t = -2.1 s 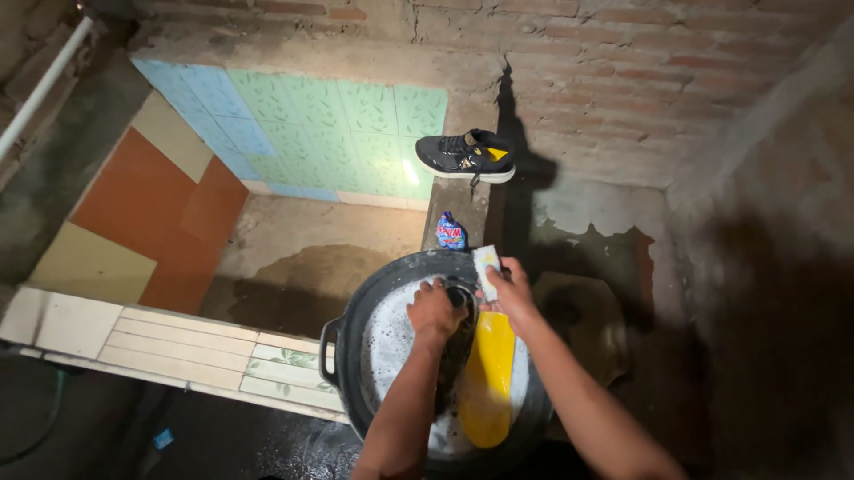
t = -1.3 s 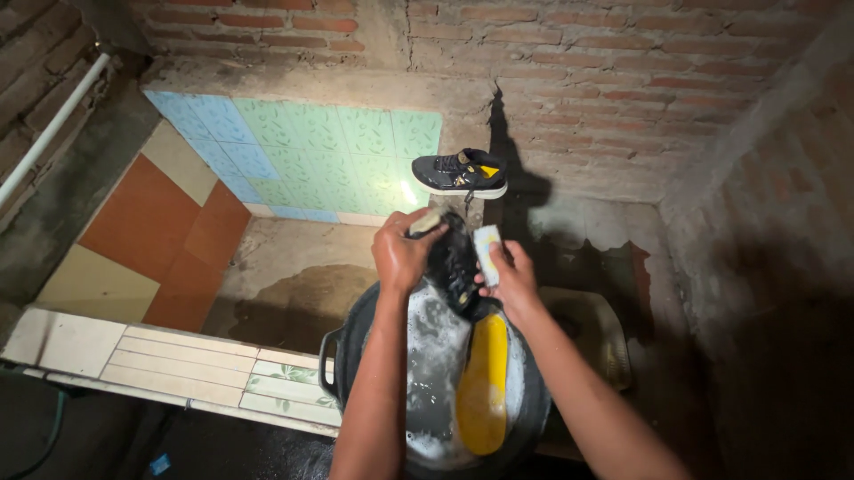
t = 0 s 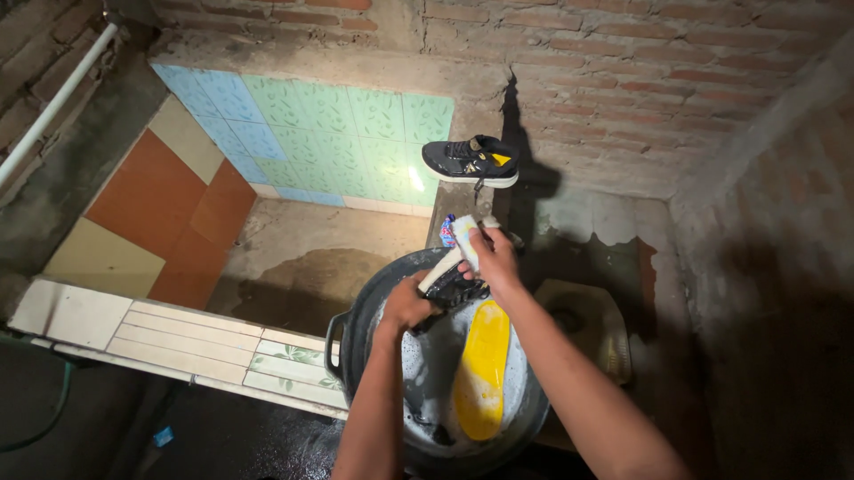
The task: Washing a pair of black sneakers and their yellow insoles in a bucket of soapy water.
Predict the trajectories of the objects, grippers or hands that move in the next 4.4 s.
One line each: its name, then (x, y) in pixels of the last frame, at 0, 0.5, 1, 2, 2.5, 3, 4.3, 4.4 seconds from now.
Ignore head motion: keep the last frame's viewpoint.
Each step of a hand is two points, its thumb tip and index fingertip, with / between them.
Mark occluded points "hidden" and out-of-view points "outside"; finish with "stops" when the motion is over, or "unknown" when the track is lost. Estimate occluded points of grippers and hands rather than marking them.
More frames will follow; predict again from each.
black sneaker with white sole: (451, 279) (461, 286) (461, 284) (453, 282) (448, 266) (456, 261) (463, 259) (465, 260)
small white scrub brush: (467, 241) (484, 231) (487, 233) (482, 227) (485, 222) (484, 221) (498, 231) (498, 232)
left hand: (438, 309)/(436, 274) (462, 292)/(453, 274) (459, 275)/(457, 268) (460, 273)/(462, 268) (446, 261)/(451, 247) (454, 255)/(429, 251) (461, 253)/(427, 253) (461, 252)/(428, 253)
right hand: (472, 231)/(468, 233) (490, 220)/(484, 226) (488, 223)/(487, 227) (482, 215)/(483, 221) (487, 216)/(498, 212) (482, 216)/(488, 219) (497, 227)/(503, 226) (496, 228)/(503, 228)

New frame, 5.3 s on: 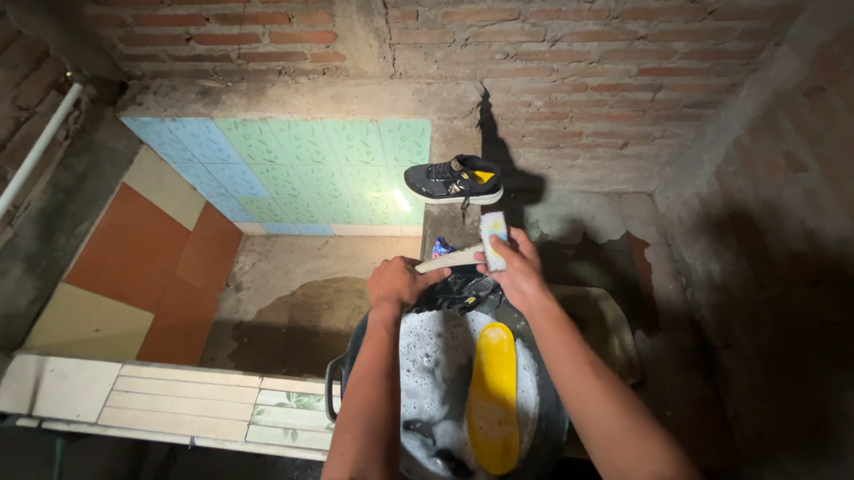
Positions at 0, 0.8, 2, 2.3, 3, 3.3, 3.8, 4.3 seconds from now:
black sneaker with white sole: (456, 280) (459, 283) (444, 285) (445, 286) (438, 286) (436, 286) (436, 287) (445, 278)
small white scrub brush: (495, 240) (491, 244) (459, 250) (467, 248) (443, 260) (450, 262) (443, 266) (473, 256)
right hand: (493, 236)/(493, 230) (500, 232)/(490, 230) (458, 251)/(470, 235) (470, 249)/(483, 232) (440, 271)/(444, 249) (444, 276)/(449, 254) (450, 269)/(461, 252) (473, 253)/(482, 241)

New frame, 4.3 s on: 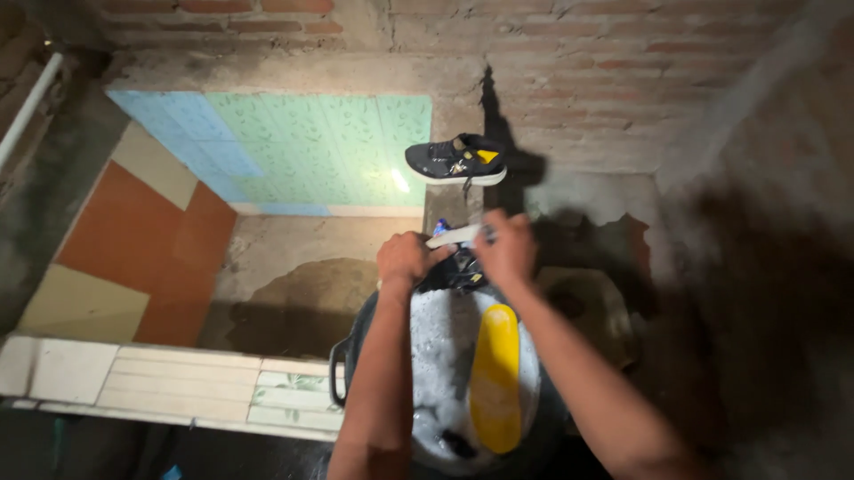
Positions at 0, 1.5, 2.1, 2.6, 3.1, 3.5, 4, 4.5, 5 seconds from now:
black sneaker with white sole: (456, 257) (463, 260) (469, 261) (458, 263) (461, 264) (450, 256) (470, 234) (466, 230) (461, 232)
small white scrub brush: (486, 235) (508, 236) (511, 220) (474, 230) (472, 231) (460, 221) (498, 243) (477, 252) (458, 258)
left hand: (454, 255)/(429, 250) (458, 252)/(426, 255) (461, 258)/(432, 252) (458, 260)/(434, 252) (454, 269)/(433, 250) (432, 246)/(407, 226) (487, 269)/(438, 258) (435, 257)/(432, 261) (412, 246)/(408, 275)
right hand: (485, 232)/(495, 219) (494, 236)/(511, 227) (490, 229)/(501, 218) (466, 249)/(471, 229) (468, 255)/(465, 205) (460, 243)/(458, 204) (488, 231)/(512, 214) (469, 255)/(488, 235) (447, 271)/(445, 228)

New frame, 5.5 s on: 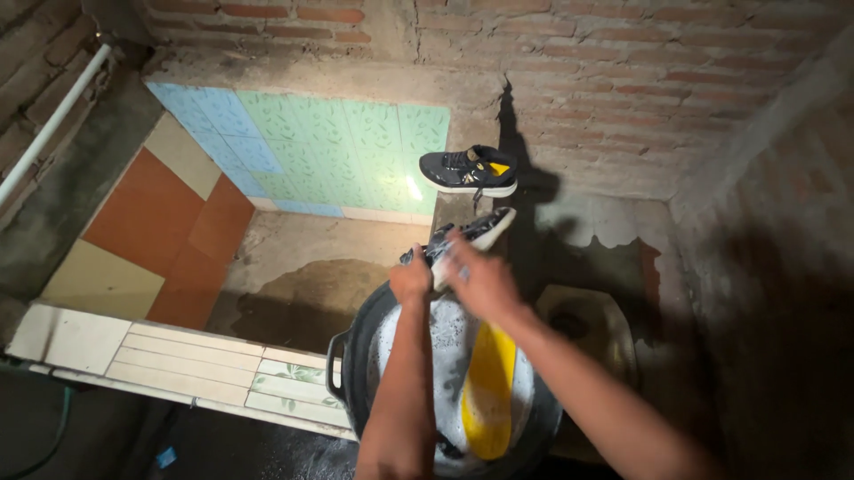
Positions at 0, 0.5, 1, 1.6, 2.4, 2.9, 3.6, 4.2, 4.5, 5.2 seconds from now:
small white scrub brush: (454, 263) (492, 231) (475, 253) (466, 260) (450, 273) (498, 231) (493, 243) (476, 258) (467, 262) (453, 267)
left hand: (419, 244)/(410, 271) (419, 244)/(408, 270) (426, 238)/(416, 263) (427, 241)/(416, 266) (427, 245)/(416, 268) (426, 246)/(417, 268) (425, 246)/(414, 270) (413, 243)/(421, 250) (421, 236)/(422, 247) (420, 240)/(411, 261)
right hand: (461, 252)/(469, 225) (474, 235)/(489, 211) (458, 263)/(461, 230) (449, 271)/(453, 236) (454, 259)/(456, 229) (485, 234)/(501, 215) (480, 240)/(494, 217) (463, 273)/(479, 226) (459, 269)/(470, 235) (447, 289)/(462, 246)

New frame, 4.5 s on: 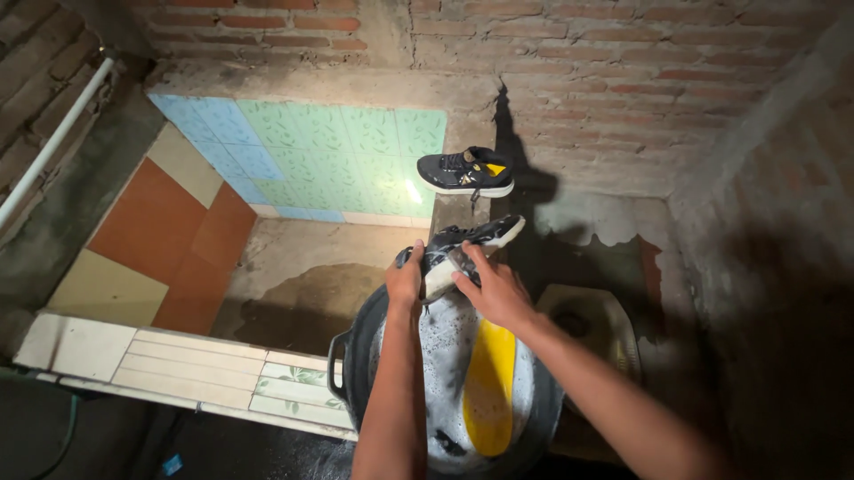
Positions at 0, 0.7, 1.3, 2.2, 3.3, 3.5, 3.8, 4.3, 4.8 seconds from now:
small white scrub brush: (464, 265) (451, 271) (465, 262) (485, 246) (450, 286) (472, 261) (468, 263) (498, 239) (486, 254)
left hand: (419, 241)/(421, 252) (418, 245)/(410, 267) (416, 251)/(413, 277) (413, 255)/(412, 278) (414, 258)/(412, 278) (414, 258)/(413, 278) (416, 253)/(413, 273) (413, 258)/(411, 276) (411, 250)/(410, 275)
right hand: (457, 273)/(467, 239) (445, 292)/(460, 250) (451, 285)/(447, 244) (464, 272)/(462, 234) (449, 301)/(439, 260) (481, 260)/(487, 226) (477, 267)/(480, 233) (491, 253)/(497, 225) (467, 279)/(466, 243)

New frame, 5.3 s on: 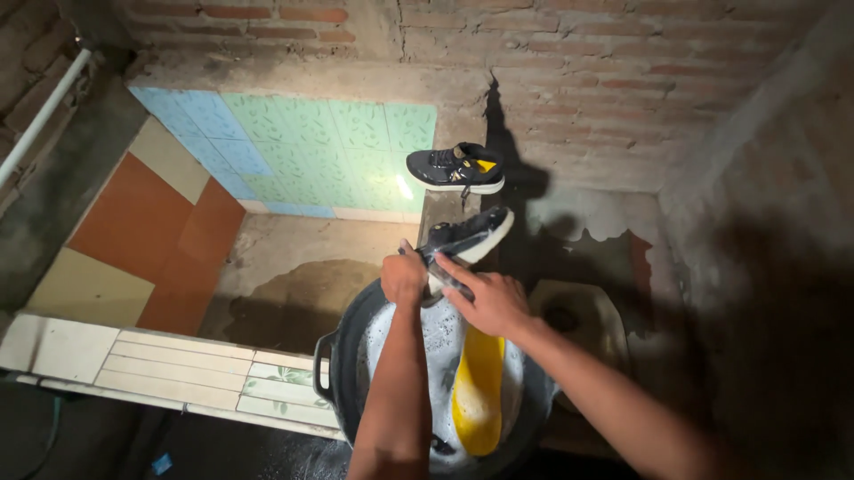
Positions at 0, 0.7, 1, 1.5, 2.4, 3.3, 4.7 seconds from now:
small white scrub brush: (450, 276) (483, 239) (483, 238) (453, 280) (445, 281) (447, 279) (452, 259)
right hand: (448, 279)/(446, 242) (464, 265)/(459, 227) (463, 260)/(460, 224) (453, 286)/(445, 249) (445, 290)/(437, 251) (448, 292)/(435, 254) (464, 259)/(461, 226)

